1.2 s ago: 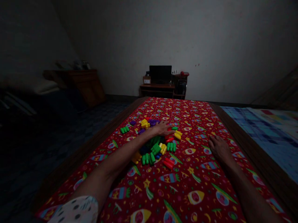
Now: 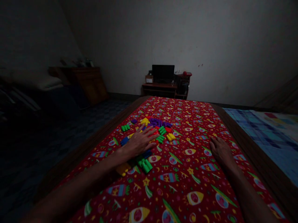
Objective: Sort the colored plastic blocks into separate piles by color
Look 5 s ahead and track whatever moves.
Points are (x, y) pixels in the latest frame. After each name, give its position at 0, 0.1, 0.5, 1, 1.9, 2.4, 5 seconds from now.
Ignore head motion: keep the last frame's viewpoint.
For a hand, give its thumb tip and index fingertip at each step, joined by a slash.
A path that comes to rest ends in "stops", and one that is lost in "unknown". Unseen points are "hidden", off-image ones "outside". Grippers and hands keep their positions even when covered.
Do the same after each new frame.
heap of multicolored plastic blocks: (147, 140) (147, 139) (146, 138) (152, 134) (150, 130) (150, 129) (170, 145)
left hand: (155, 144)/(159, 137) (144, 153)/(150, 142) (144, 164)/(145, 141) (131, 126)/(134, 121) (168, 143)/(172, 139) (161, 153)/(167, 147) (186, 122)/(189, 124)
right hand: (211, 142)/(210, 138) (211, 142)/(210, 139) (211, 142)/(210, 138) (210, 142)/(210, 139) (213, 142)/(215, 139) (200, 144)/(197, 138) (211, 142)/(211, 137)

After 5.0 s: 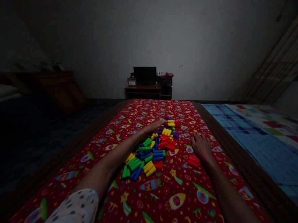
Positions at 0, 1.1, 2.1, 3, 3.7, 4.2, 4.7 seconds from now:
heap of multicolored plastic blocks: (155, 149) (167, 142) (164, 142) (161, 147) (151, 139) (153, 140) (154, 140)
purple plastic block: hidden hidden hidden hidden hidden (172, 133) (198, 127)
left hand: (167, 123)/(171, 124) (158, 147)/(154, 126) (122, 138)/(123, 131) (149, 160)/(153, 143) (153, 146)/(160, 138) (135, 129)/(140, 128) (136, 129)/(140, 130)

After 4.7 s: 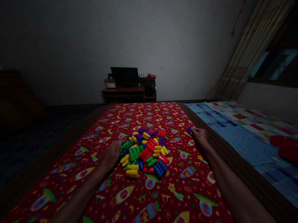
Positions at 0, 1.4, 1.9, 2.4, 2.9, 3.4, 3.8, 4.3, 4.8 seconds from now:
purple plastic block: hidden (154, 134) (154, 132) (172, 128) (187, 124) stops
purple plastic block: hidden hidden hidden (135, 148) (133, 149) (132, 149) (154, 122) (169, 125) (182, 128)
left hand: (120, 142)/(126, 141) (121, 143)/(127, 142) (122, 143)/(127, 142) (134, 149)/(136, 149) (129, 147)/(132, 150) (129, 147)/(132, 149) (119, 143)/(128, 143) (126, 146)/(130, 143) (126, 148)/(132, 144)
right hand: (191, 128)/(190, 131) (181, 127)/(178, 125) (159, 132)/(156, 132) (140, 146)/(136, 147) (188, 122)/(187, 123) (137, 143)/(134, 140) (155, 126)/(155, 124) (174, 122)/(174, 122) (152, 135)/(151, 134)

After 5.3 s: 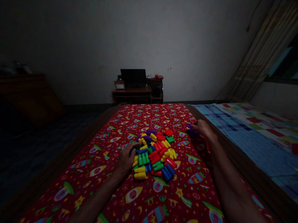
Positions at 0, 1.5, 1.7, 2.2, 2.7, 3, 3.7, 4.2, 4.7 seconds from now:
purple plastic block: hidden (150, 144) (153, 140) (194, 128) (195, 129) (195, 129) hidden hidden hidden
purple plastic block: hidden (147, 149) (145, 150) (144, 148) (146, 148) (158, 128) (196, 130) hidden hidden
purple plastic block: hidden hidden hidden (148, 138) (148, 138) (148, 138) (148, 138) (141, 138) (191, 120)
left hand: (135, 149)/(140, 145) (143, 149)/(143, 141) (143, 149)/(145, 148) (142, 150)/(142, 146) (142, 150)/(141, 147) (138, 148)/(140, 145) (136, 150)/(140, 144) (132, 148)/(136, 143) (133, 148)/(136, 142)
right hand: (192, 125)/(193, 129) (154, 145)/(148, 143) (156, 143)/(151, 141) (193, 127)/(192, 127) (153, 144)/(149, 142) (163, 130)/(159, 129) (199, 118)/(198, 123) (145, 141)/(143, 142) (190, 120)/(190, 116)

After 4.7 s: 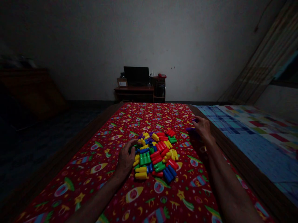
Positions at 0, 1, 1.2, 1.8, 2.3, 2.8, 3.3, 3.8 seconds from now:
purple plastic block: (195, 121) (196, 129) (196, 129) hidden hidden hidden hidden hidden
purple plastic block: (141, 137) (140, 137) (150, 131) (202, 127) (200, 128) (197, 129) hidden hidden
purple plastic block: hidden hidden hidden (157, 132) (157, 132) (156, 130) (195, 128) (197, 130)
right hand: (193, 121)/(193, 117) (145, 138)/(141, 141) (151, 133)/(146, 132) (201, 125)/(200, 123) (189, 119)/(186, 119) (156, 135)/(155, 134) (196, 126)/(195, 125) (155, 136)/(152, 137)

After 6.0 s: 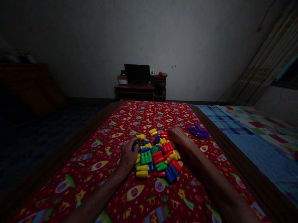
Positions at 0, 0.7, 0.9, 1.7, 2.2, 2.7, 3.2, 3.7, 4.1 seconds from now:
heap of multicolored plastic blocks: (156, 155) (156, 155) (156, 155) (152, 156) (146, 155) (141, 150) (142, 150) (139, 150) (139, 150)
purple plastic block: (169, 133) (197, 126) (195, 127) (198, 129) stops
yellow plastic block: hidden hidden hidden hidden hidden (157, 149) (189, 145) (206, 144) (209, 146)
yellow plastic block: hidden hidden hidden hidden hidden (156, 160) (156, 160) (163, 151) (177, 153)
red plastic block: hidden hidden hidden hidden hidden (161, 160) (179, 156) stops
left hand: (137, 145)/(140, 140) (135, 144)/(139, 140) (132, 143)/(137, 139) (128, 139)/(130, 133) (167, 181)/(174, 162) (141, 166)/(142, 150) (139, 161)/(141, 154) (158, 155)/(165, 149) (169, 153)/(171, 145)
right hand: (170, 134)/(167, 134) (197, 126)/(197, 123) (194, 122)/(194, 119) unknown

